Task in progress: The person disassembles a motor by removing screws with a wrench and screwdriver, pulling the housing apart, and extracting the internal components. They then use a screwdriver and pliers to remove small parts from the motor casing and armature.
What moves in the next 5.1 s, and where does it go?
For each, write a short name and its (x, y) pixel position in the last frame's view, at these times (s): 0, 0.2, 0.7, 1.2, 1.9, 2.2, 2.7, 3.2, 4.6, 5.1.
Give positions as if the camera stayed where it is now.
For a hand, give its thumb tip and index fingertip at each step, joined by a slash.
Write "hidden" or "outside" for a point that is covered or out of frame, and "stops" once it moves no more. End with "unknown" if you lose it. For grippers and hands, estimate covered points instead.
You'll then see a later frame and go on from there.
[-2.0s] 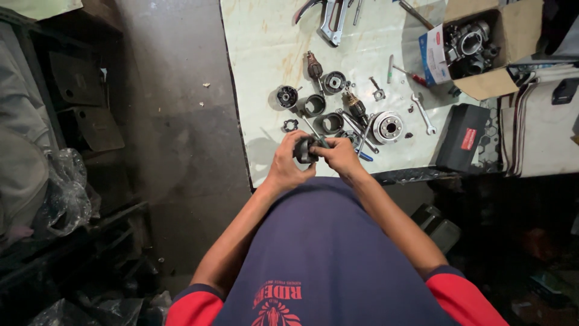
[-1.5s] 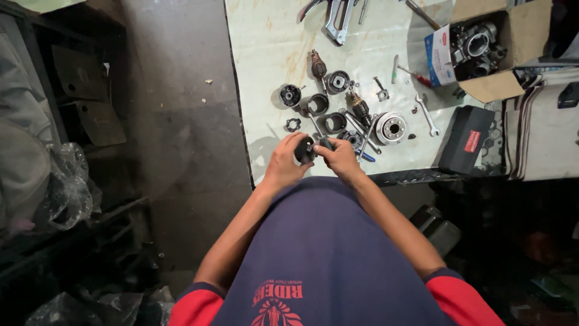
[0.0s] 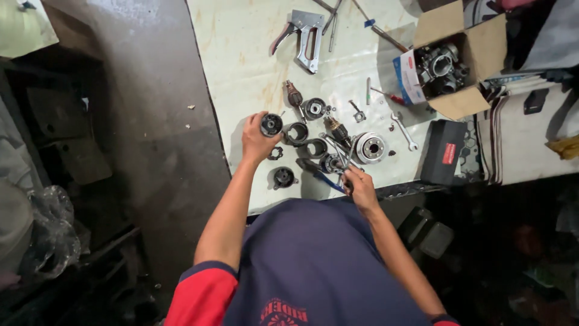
green-handled screwdriver: (345, 165) (340, 167) (336, 182) (349, 187) (359, 178) (361, 177) (369, 179) (365, 183) (359, 181) (347, 188)
round silver motor end cap: (271, 125) (271, 136) (293, 177) (315, 190) (326, 191) (331, 193) (337, 196) (331, 195) (324, 199) (310, 200)
left hand: (280, 135)/(266, 112) (286, 144)/(268, 127) (311, 189)/(295, 161) (329, 198)/(314, 170) (340, 196)/(323, 171) (341, 197)/(327, 175) (350, 203)/(332, 177) (351, 210)/(332, 176) (341, 216)/(331, 182) (326, 219)/(320, 184)
right hand: (347, 171)/(341, 174) (344, 173)/(338, 161) (340, 188)/(340, 176) (355, 192)/(353, 181) (366, 182)/(363, 173) (368, 175)/(367, 175) (381, 181)/(366, 176) (382, 189)/(367, 175) (372, 179)/(361, 162) (361, 193)/(348, 167)

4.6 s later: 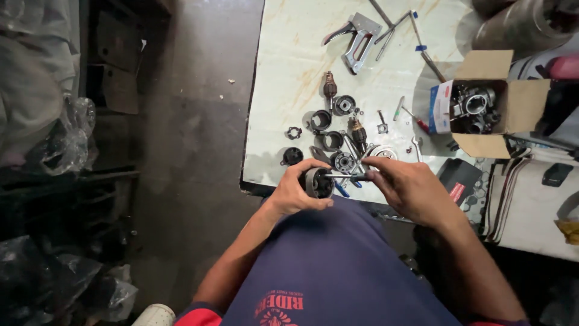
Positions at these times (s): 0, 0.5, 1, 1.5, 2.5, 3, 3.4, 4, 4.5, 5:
green-handled screwdriver: (356, 177) (342, 173) (330, 175) (324, 174) (326, 171) (362, 169) (312, 165) (339, 152) (333, 150) (340, 159)
round silver motor end cap: (318, 183) (306, 180) (295, 177) (289, 175) (296, 171) (299, 157) (305, 166) (296, 161) (292, 158) (299, 150)
left hand: (329, 206)/(329, 173) (314, 204)/(319, 171) (299, 203)/(310, 168) (291, 199)/(304, 167) (298, 195)/(311, 164) (305, 178)/(308, 149) (307, 187)/(311, 157) (298, 179)/(302, 152) (294, 175)/(302, 146) (303, 169)/(307, 138)
right hand: (368, 177)/(363, 159) (354, 181)/(349, 153) (346, 178)/(346, 162) (336, 189)/(335, 165) (326, 185)/(327, 163) (354, 174)/(351, 173) (315, 170)/(313, 160) (327, 157)/(329, 158) (326, 154)/(326, 155) (334, 162)/(330, 165)

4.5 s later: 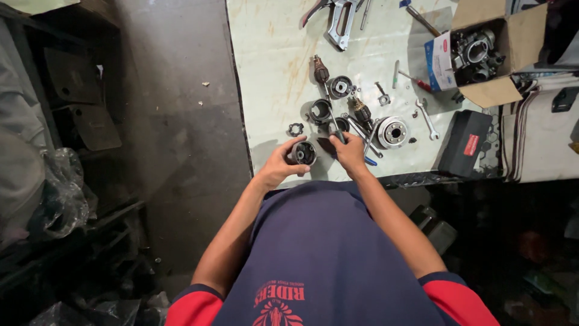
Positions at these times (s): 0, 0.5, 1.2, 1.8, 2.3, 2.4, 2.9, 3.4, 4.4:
green-handled screwdriver: (337, 131) (348, 140) (348, 147) (333, 161) (329, 158) (330, 157) (337, 161) (331, 168) (329, 167)
round silver motor end cap: (302, 154) (306, 143) (293, 135) (302, 145) (306, 145) (306, 143) (306, 145) stops
small black brush holder ring: (305, 154) (306, 144) (308, 130) stops
left hand: (309, 171)/(308, 138) (315, 162)/(311, 130) (300, 152)/(295, 119) (309, 164)/(305, 129) (311, 164)/(308, 129) (310, 162)/(308, 128) (312, 165)/(310, 129) (314, 166)/(309, 130) (317, 158)/(307, 130)
right hand: (331, 138)/(331, 138) (343, 144)/(338, 148) (348, 154)/(349, 145) (335, 166)/(337, 155) (329, 162)/(330, 153) (331, 162)/(333, 152) (340, 167)/(341, 157) (333, 173)/(333, 163) (331, 175)/(329, 161)

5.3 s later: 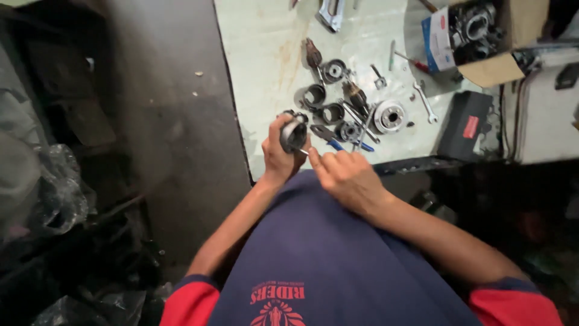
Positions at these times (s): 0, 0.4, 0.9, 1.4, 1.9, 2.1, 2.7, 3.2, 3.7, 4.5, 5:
green-handled screwdriver: (312, 156) (334, 158) (336, 162) (341, 155) (359, 142) (358, 140) (368, 135) (370, 131) (367, 132) (371, 130) (383, 118)
round silver motor end cap: (294, 136) (301, 141) (303, 144) (308, 142) (321, 139) (320, 138) (327, 132) (328, 131) (326, 129) (325, 132) (314, 110)
left hand: (311, 134)/(290, 117) (284, 135)/(290, 123) (288, 137)/(292, 132) (292, 135)/(295, 129) (303, 135)/(306, 128) (304, 135)/(307, 126) (310, 131)/(313, 122) (313, 129)/(315, 121) (311, 127)/(313, 119) (309, 130)/(311, 123) (325, 116)/(316, 99)
right hand: (328, 172)/(313, 151) (344, 155)/(345, 143) (342, 170)/(346, 155) (355, 158)/(354, 143) (368, 151)/(368, 129) (369, 145)/(366, 130) (378, 139)/(377, 120) (381, 145)/(380, 121) (379, 133)/(372, 115) (374, 134)/(369, 120) (395, 120)/(391, 110)

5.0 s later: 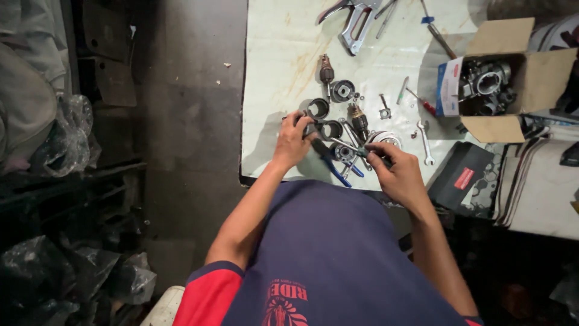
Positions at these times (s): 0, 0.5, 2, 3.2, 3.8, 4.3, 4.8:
green-handled screwdriver: (360, 151) (360, 145) (341, 149) (339, 135) (319, 158) stops
round silver motor end cap: (307, 128) (293, 135) (310, 156) (285, 147) (268, 133) (271, 134) (275, 128)
left hand: (315, 136)/(310, 119) (280, 128)/(285, 122) (301, 147)/(306, 134) (274, 138)/(280, 137) (258, 127)/(266, 126) (262, 131)/(262, 127) (263, 141)/(264, 132)
right hand: (370, 156)/(369, 146) (358, 149)/(353, 141) (324, 156)/(326, 151) (331, 142)/(330, 140) (313, 165)/(323, 160) (314, 170)/(321, 164) (312, 170)/(318, 164)

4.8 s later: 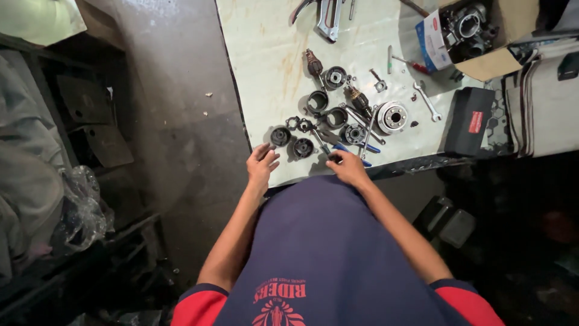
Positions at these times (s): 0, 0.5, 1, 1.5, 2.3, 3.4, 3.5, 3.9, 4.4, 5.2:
green-handled screwdriver: (328, 152) (330, 150) (327, 158) (331, 159) (340, 152) (329, 164) (328, 164) (330, 160) (332, 158) (335, 152)
dark round motor end cap with mounting lugs: (303, 148) (301, 151) (307, 152) (307, 152) (306, 148) (304, 159) (304, 158) (303, 157) (305, 158) (306, 148)
left hand: (272, 152)/(269, 143) (300, 168)/(287, 145) (307, 164)/(297, 144) (308, 164)/(297, 145) (300, 157)/(293, 151) (296, 165)/(292, 158) (296, 164)/(292, 158) (295, 164)/(291, 157) (297, 168)/(291, 163) (309, 171)/(299, 166)
right hand: (327, 163)/(331, 156) (331, 161)/(338, 158) (327, 162)/(328, 156) (333, 163)/(333, 157) (342, 154)/(340, 151) (334, 171)/(337, 164) (332, 172)/(335, 163) (331, 168)/(338, 163) (335, 162)/(341, 157) (349, 156)/(352, 141)

